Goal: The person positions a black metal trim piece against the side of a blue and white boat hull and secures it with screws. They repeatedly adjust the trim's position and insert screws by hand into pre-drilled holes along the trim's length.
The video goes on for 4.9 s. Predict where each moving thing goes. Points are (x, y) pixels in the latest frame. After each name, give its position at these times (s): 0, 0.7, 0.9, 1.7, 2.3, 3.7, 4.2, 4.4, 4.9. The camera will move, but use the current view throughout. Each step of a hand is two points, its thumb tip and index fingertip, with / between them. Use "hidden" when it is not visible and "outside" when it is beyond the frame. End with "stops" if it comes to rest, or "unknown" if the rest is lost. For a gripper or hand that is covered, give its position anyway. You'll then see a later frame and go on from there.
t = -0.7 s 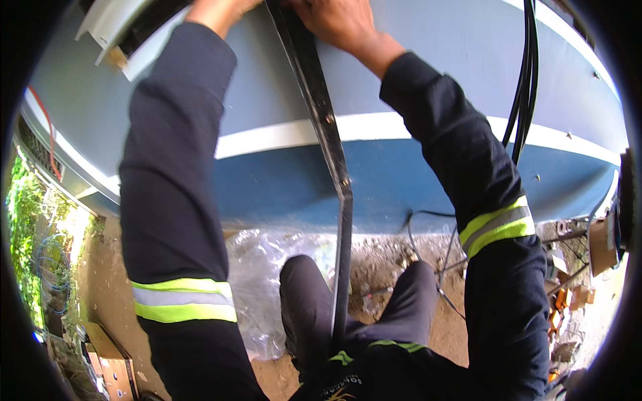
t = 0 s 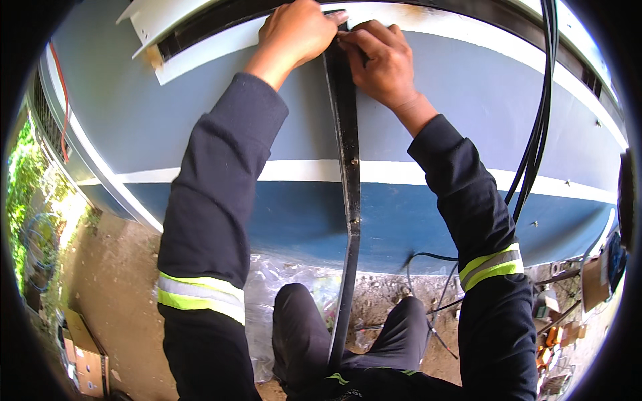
black metal trim piece: (351, 180) (346, 175) (346, 172) (347, 172) (348, 176) (348, 173) (349, 172) (348, 172) (365, 166)
left hand: (340, 15)/(315, 25) (331, 41)/(323, 42) (331, 44)/(323, 45) (318, 272)/(312, 286) (347, 310)/(333, 323) (349, 316)/(345, 328) (347, 322)/(349, 327) (346, 321)/(348, 325) (337, 320)/(333, 324)
right hand: (348, 44)/(344, 41) (346, 44)/(340, 35) (347, 44)/(341, 35) (343, 44)/(344, 33) (349, 38)/(350, 33) (354, 39)/(343, 30) (348, 39)/(353, 35) (346, 41)/(351, 36) (368, 29)/(378, 26)

